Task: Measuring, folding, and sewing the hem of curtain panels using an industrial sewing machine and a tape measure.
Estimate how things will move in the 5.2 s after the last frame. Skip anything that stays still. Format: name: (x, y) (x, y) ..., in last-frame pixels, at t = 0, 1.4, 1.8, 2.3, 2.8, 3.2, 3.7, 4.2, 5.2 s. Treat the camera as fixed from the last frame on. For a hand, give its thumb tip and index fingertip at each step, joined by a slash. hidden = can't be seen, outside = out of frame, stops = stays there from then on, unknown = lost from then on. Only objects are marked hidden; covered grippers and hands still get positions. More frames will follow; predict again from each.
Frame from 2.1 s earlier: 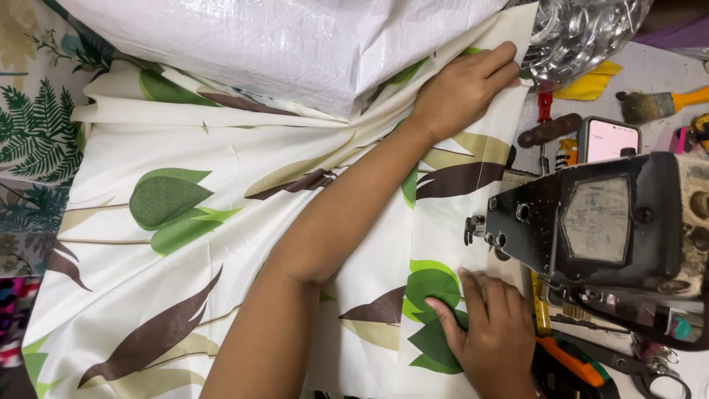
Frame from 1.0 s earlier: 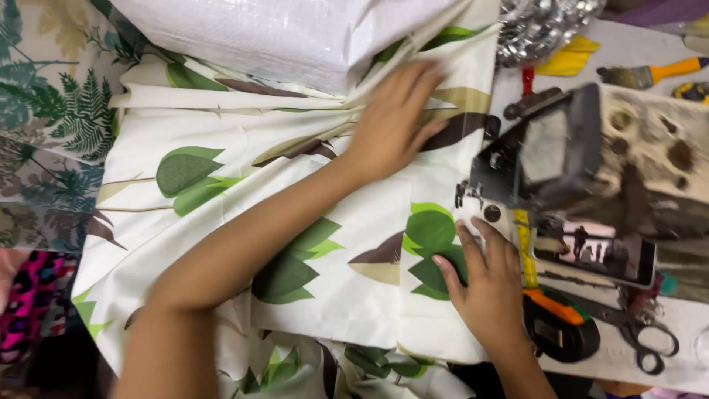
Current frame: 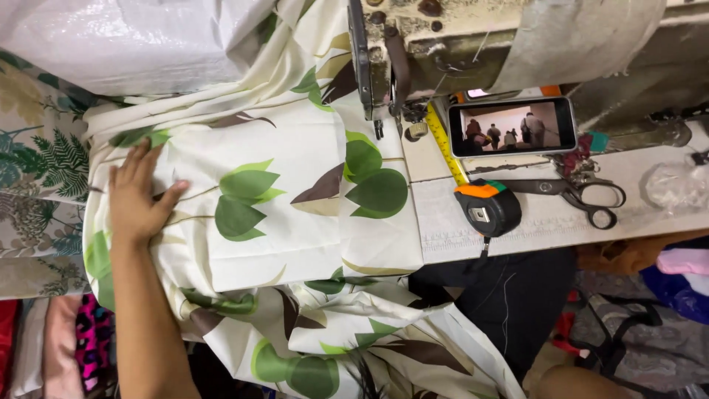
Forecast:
white leaf-print curtain panel: (260, 216) (264, 219) (258, 225) (250, 230) stops
black, orange and green tape measure: (489, 206) (489, 206) (489, 206) (498, 223) (581, 237) (497, 218) (489, 219) (491, 222) (549, 218)
left hand: (185, 183)/(161, 146) (339, 255)/(337, 228) (346, 259)/(339, 227) (343, 261)/(332, 224) (344, 259)/(326, 216) (340, 259)/(324, 214) (342, 259)/(327, 214) (345, 261)/(339, 226) (351, 264)/(341, 221)

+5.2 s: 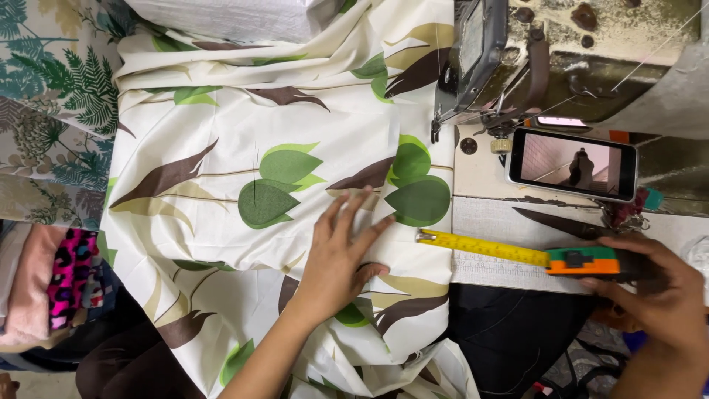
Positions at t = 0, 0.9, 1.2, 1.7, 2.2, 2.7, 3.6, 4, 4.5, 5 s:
black, orange and green tape measure: (596, 263) (602, 251) (601, 250) (603, 250) (621, 272) (525, 241) (519, 230) stops
left hand: (388, 265)/(391, 218) (406, 255)/(423, 247) (406, 255)/(424, 246) (407, 255)/(425, 246) (406, 256)/(423, 249) (410, 258)/(424, 250) (407, 256)/(420, 251) (399, 254)/(407, 219) (380, 246)/(383, 181) (384, 241)/(393, 178)
right hand: (586, 287)/(601, 241) (601, 273)/(602, 230) (601, 271)/(600, 228) (603, 271)/(603, 230) (613, 292)/(628, 240) (507, 233)/(546, 225) (428, 267)/(429, 251) (427, 267)/(428, 253) (429, 264)/(429, 249) (425, 253)/(430, 241)

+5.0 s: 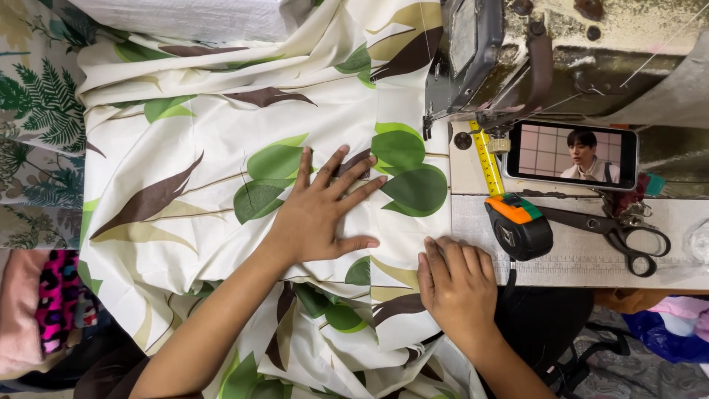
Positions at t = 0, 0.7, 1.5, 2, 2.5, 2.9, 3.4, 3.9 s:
white leaf-print curtain panel: (271, 208) (271, 197) (266, 179) (263, 171) (263, 168) (264, 165) (267, 168) (270, 189)
left hand: (379, 245)/(384, 178) (377, 225)/(381, 156) (376, 205)/(378, 134) (375, 187)/(379, 118) (377, 171)/(379, 104) (378, 161)/(378, 95) (375, 152)/(375, 89) (172, 191)/(135, 151)
right hand: (422, 255)/(426, 241) (418, 236)/(426, 220) (414, 215)/(426, 198) (413, 199)/(426, 181) (413, 184)/(426, 165) (414, 175)/(428, 154) (416, 173)/(428, 147) (422, 316)/(444, 299)

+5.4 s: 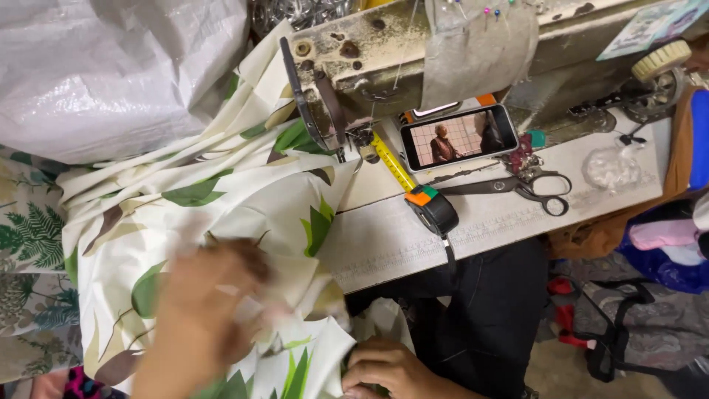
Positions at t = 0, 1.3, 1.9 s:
white leaf-print curtain panel: (216, 244) (251, 246) (247, 248)
left hand: (273, 291)/(280, 289) (290, 274)/(322, 236) (372, 275)/(379, 245)
right hand: (339, 389)/(348, 393) (441, 280)/(448, 283) (422, 283)/(424, 273)

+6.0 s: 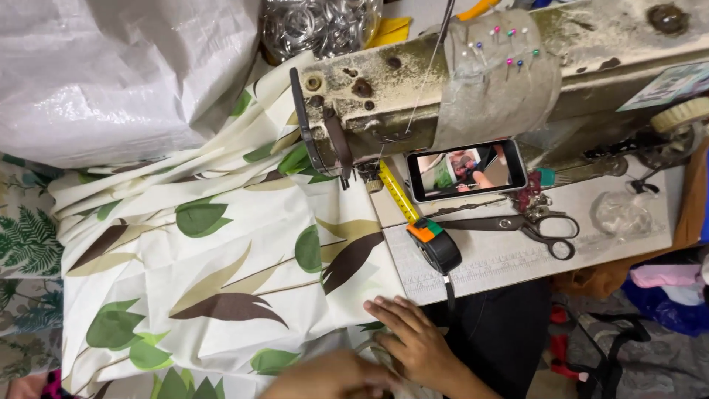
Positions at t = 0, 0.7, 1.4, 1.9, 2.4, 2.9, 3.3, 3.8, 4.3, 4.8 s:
white leaf-print curtain panel: (227, 260) (234, 263) (236, 251) (237, 252) (238, 258) (232, 262) (236, 264) (231, 264) (221, 269) (214, 268)
black, orange and green tape measure: (434, 245) (434, 245) (434, 245) (434, 245) (434, 245) (434, 245) (434, 245) (439, 240) (558, 278) (479, 270)
right hand: (377, 341)/(373, 332) (369, 331)/(365, 330) (368, 331)/(364, 330) (373, 331)/(363, 330) (363, 335)/(356, 335) (363, 339)/(357, 339) (364, 344)/(362, 339) (426, 252)/(450, 225) (549, 301)/(579, 255) (483, 291)/(483, 249)

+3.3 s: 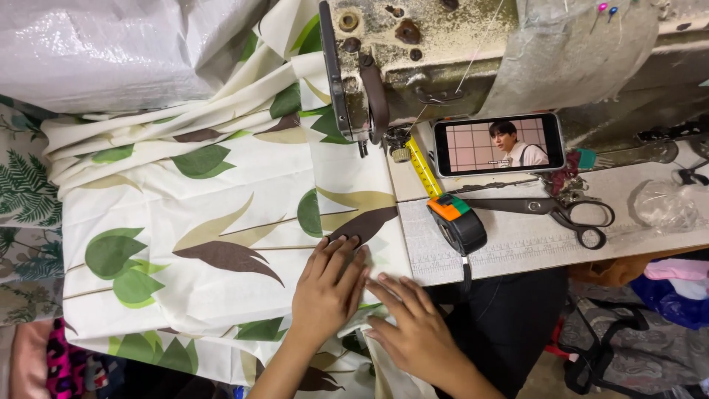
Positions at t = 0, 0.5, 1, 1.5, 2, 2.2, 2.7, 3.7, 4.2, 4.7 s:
white leaf-print curtain panel: (241, 233) (237, 232) (225, 237) (218, 235) (225, 236) (228, 236) (232, 238) stops
black, orange and green tape measure: (456, 223) (462, 221) (582, 270) (499, 255) (494, 256) (496, 257) (496, 255) (501, 258) (574, 254) (560, 253)
left hand: (368, 270)/(364, 250) (387, 298)/(372, 263) (372, 303)/(366, 293) (358, 325)/(358, 306) (359, 326)/(358, 307) (361, 323)/(359, 308) (376, 333)/(380, 305) (385, 334)/(384, 308) (379, 301)/(391, 292) (372, 289)/(378, 284)
right hand: (373, 324)/(371, 318) (448, 233)/(479, 206) (572, 293)/(613, 249) (503, 278)/(508, 235) (502, 279)/(498, 232) (502, 280)/(500, 230) (504, 277)/(499, 228) (510, 281)/(511, 234) (585, 280)/(603, 235) (574, 273)/(578, 223)

